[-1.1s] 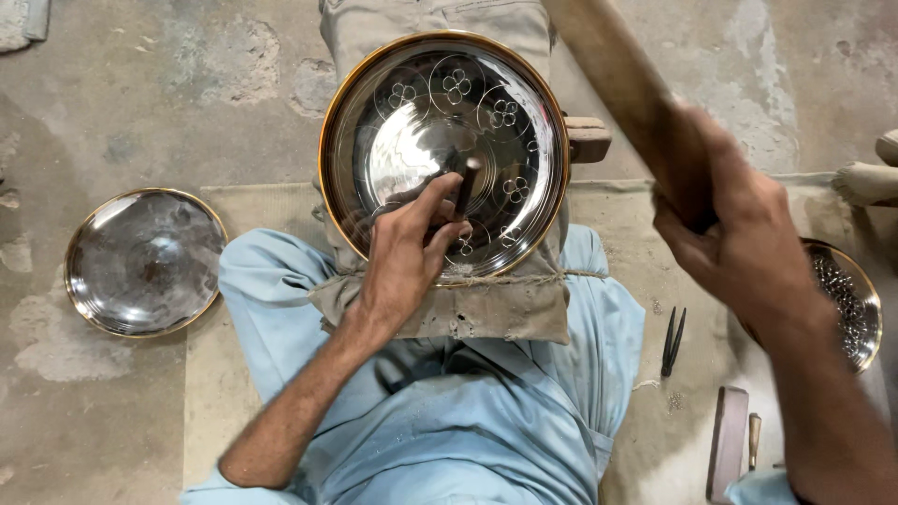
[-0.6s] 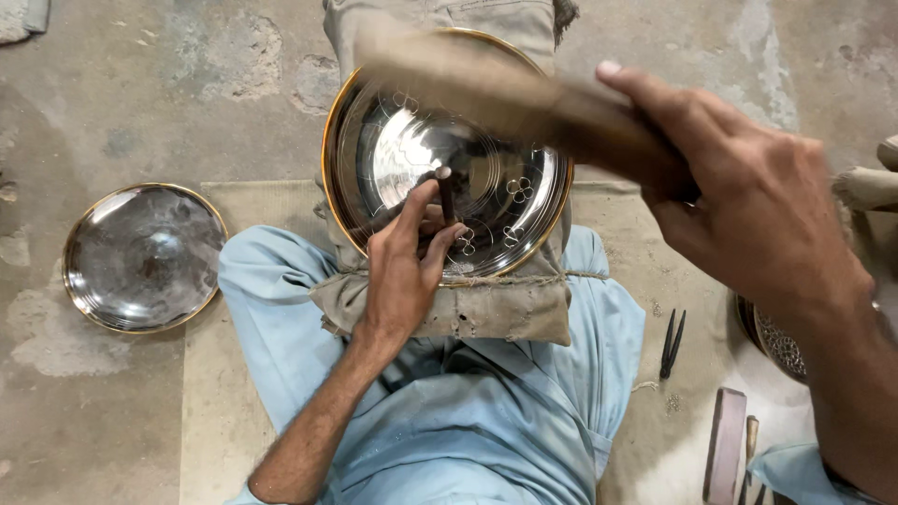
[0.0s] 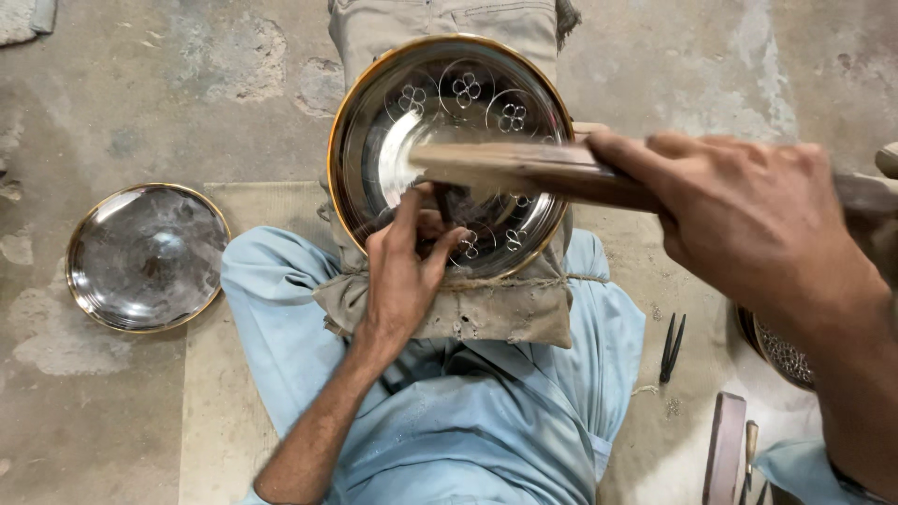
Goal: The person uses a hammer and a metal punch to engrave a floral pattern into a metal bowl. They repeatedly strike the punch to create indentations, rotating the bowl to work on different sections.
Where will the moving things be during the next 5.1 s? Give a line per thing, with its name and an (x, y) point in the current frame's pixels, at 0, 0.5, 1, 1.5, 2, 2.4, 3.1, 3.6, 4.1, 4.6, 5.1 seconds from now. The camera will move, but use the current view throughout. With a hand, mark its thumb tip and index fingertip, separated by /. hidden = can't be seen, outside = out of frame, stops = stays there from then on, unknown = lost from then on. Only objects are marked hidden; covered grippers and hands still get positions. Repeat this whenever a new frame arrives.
wooden mallet stick: (589, 175) (630, 167) (626, 251) (633, 293) (629, 291) (665, 309) (660, 311) (699, 255) (633, 217) (583, 103) (556, 124)
metal punch: (443, 203) (503, 211) (527, 227) (532, 258) (539, 233) (550, 244) (548, 255) (534, 215) (484, 189) (456, 190) (463, 187)
left hand: (459, 229)/(439, 187) (485, 247)/(507, 194) (475, 251)/(527, 211) (500, 254)/(547, 244) (500, 229)/(550, 221) (497, 246)/(554, 225) (501, 233)/(554, 234) (490, 236)/(539, 197) (477, 218)/(487, 167) (473, 220)/(457, 168) (476, 225)/(459, 173)
right hand: (655, 184)/(616, 126) (648, 245)/(673, 206) (639, 298)/(658, 271) (618, 314)/(636, 299) (609, 330)/(630, 311) (579, 331)/(589, 331) (603, 323)/(622, 327) (625, 300)/(653, 289) (641, 282)/(670, 244) (667, 196)/(666, 106) (658, 171)/(625, 103)

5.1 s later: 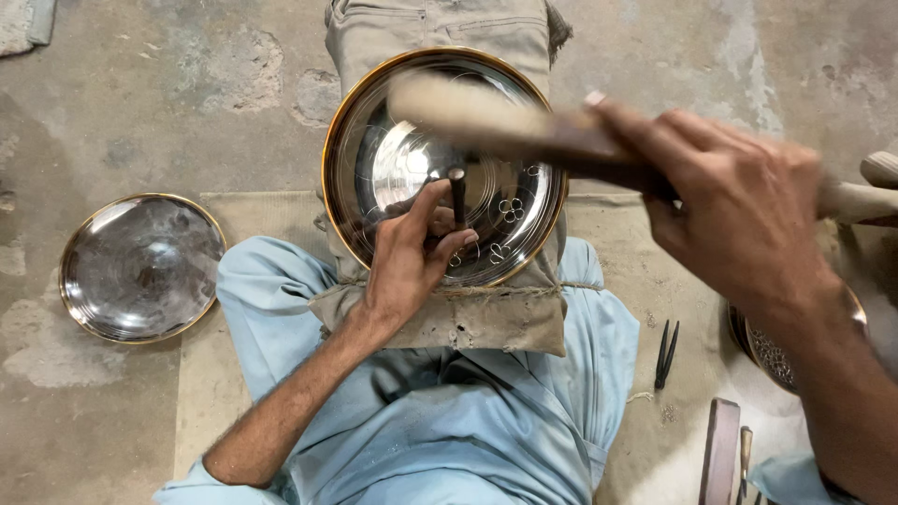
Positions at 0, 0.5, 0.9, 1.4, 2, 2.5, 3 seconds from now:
wooden mallet stick: (547, 137) (565, 137) (582, 192) (673, 158) (601, 248) (601, 279) (559, 166)
metal punch: (457, 198) (470, 198) (480, 209) (498, 212) (514, 231) (527, 259) (401, 183)
left hand: (471, 235)/(454, 185) (470, 236)/(468, 183) (475, 245)/(487, 197) (481, 247)/(494, 194) (485, 262)/(520, 217) (482, 264)/(532, 250) (418, 231)/(397, 163)
right hand: (645, 182)/(612, 118) (649, 203)/(625, 140) (659, 239)/(646, 183) (667, 250)/(688, 193) (640, 298)/(651, 267) (614, 314)/(628, 293) (544, 243)/(564, 206)

